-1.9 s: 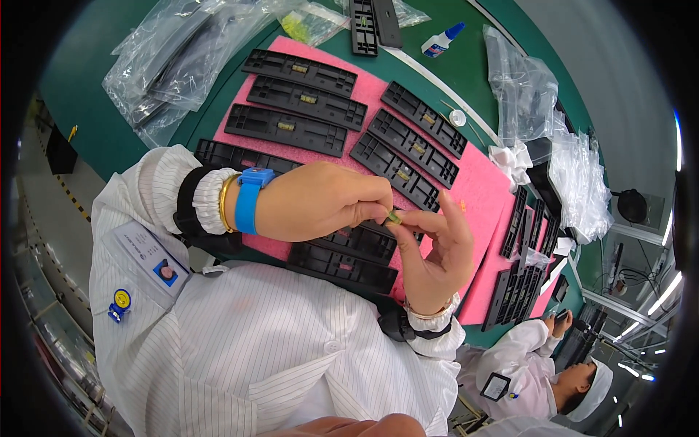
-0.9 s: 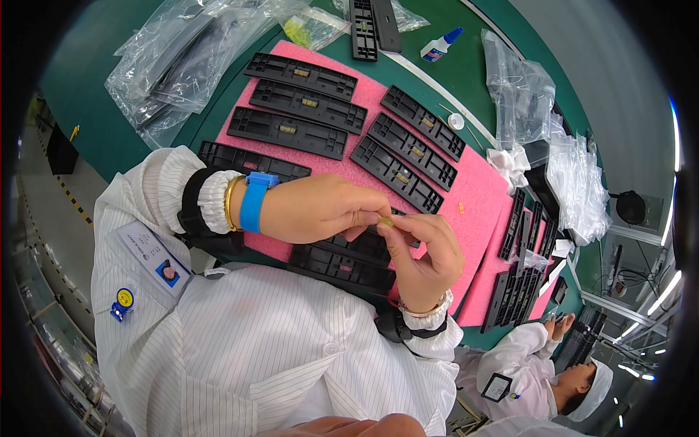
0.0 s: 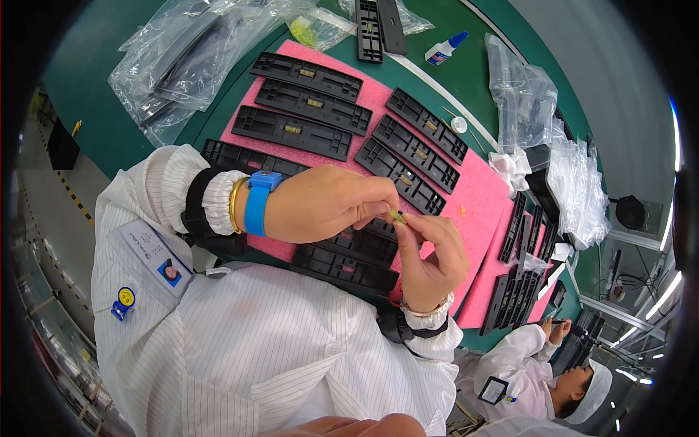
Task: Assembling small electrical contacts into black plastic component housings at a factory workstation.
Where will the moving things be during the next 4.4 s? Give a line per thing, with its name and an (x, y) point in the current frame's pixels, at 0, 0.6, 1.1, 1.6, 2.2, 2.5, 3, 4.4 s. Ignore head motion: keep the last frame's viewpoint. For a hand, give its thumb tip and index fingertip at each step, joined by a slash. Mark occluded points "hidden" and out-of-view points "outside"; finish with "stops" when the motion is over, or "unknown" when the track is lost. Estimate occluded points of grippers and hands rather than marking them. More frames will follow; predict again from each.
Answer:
left hand: (381, 212)/(384, 213) (385, 217)/(378, 217) (384, 220)/(381, 222) (378, 226)/(383, 214) (380, 224)/(378, 222) (377, 226)/(377, 221) (375, 230)/(371, 221) (372, 226)/(371, 220)
right hand: (397, 227)/(408, 217) (393, 226)/(404, 217) (394, 223)/(405, 212) (393, 224)/(400, 209) (393, 223)/(399, 207) (393, 224)/(398, 208) (395, 222)/(394, 212) (395, 226)/(396, 215)

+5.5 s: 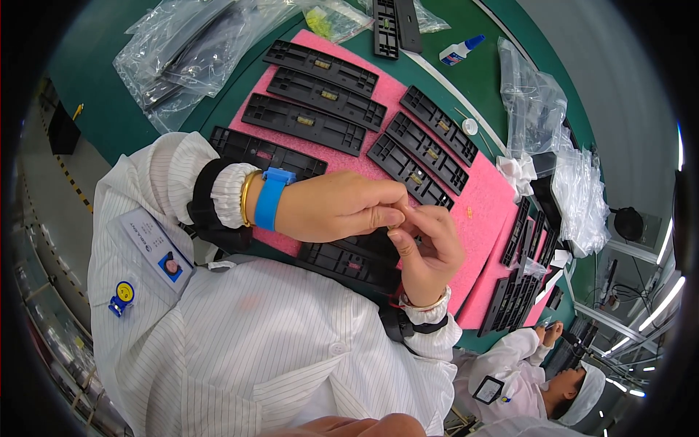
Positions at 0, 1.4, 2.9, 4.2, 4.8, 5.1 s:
right hand: (389, 232)/(404, 209) (403, 227)/(418, 220) (397, 226)/(413, 220) stops

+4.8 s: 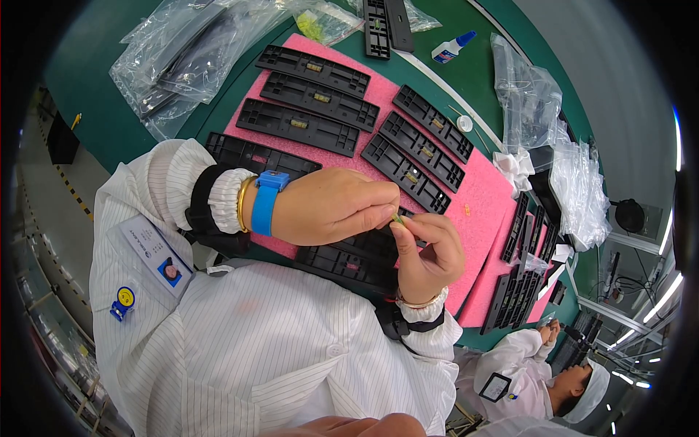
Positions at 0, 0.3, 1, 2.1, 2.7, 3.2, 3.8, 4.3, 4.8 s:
small yellow-green bubble level vial: (398, 219) (398, 219) (396, 219) hidden (250, 69) (246, 79) stops
small yellow-green bubble level vial: (466, 210) (466, 210) (466, 210) (466, 210) (466, 210) (466, 210) (467, 206) (463, 209) (399, 217)
left hand: (385, 217)/(374, 218) (387, 217)/(373, 218) (387, 217)/(374, 220) (369, 207)/(358, 193) (241, 76)/(241, 70) (238, 90)/(241, 75) (296, 292)/(331, 272) (372, 217)/(393, 200) (370, 241)/(382, 214)
right hand: (389, 226)/(405, 220) (390, 225)/(405, 220) (393, 224)/(404, 221) (400, 222)/(398, 221) (399, 214)/(396, 217) (468, 229)/(459, 227) (466, 215)/(474, 206) (466, 213)/(465, 200) (405, 224)/(405, 208)

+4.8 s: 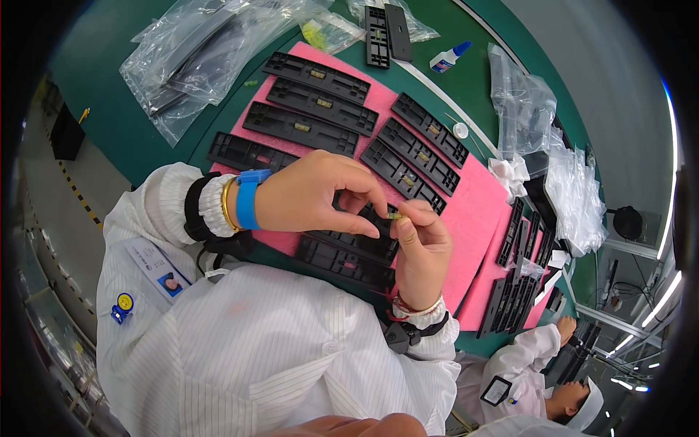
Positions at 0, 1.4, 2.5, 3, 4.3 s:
small yellow-green bubble level vial: (394, 216) (379, 216) (389, 211) stops
left hand: (366, 237)/(378, 212) (366, 224)/(375, 213) (370, 223)/(382, 205) (369, 219)/(377, 206) (372, 212)/(378, 208)
right hand: (399, 222)/(400, 207) (377, 225)/(384, 212) (389, 221)/(396, 205) (382, 222)/(390, 205) (385, 220)/(390, 210)

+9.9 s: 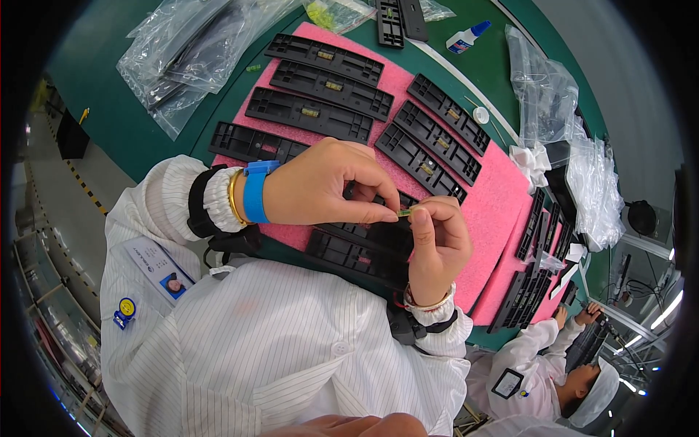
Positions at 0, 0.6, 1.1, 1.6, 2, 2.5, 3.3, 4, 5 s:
left hand: (383, 220)/(388, 210) (382, 214)/(390, 202) (382, 212)/(390, 200) (386, 209)/(391, 200) (386, 207)/(389, 199) (387, 204)/(386, 199) (384, 203)/(388, 199) (381, 222)/(386, 208) (380, 211)/(389, 198)

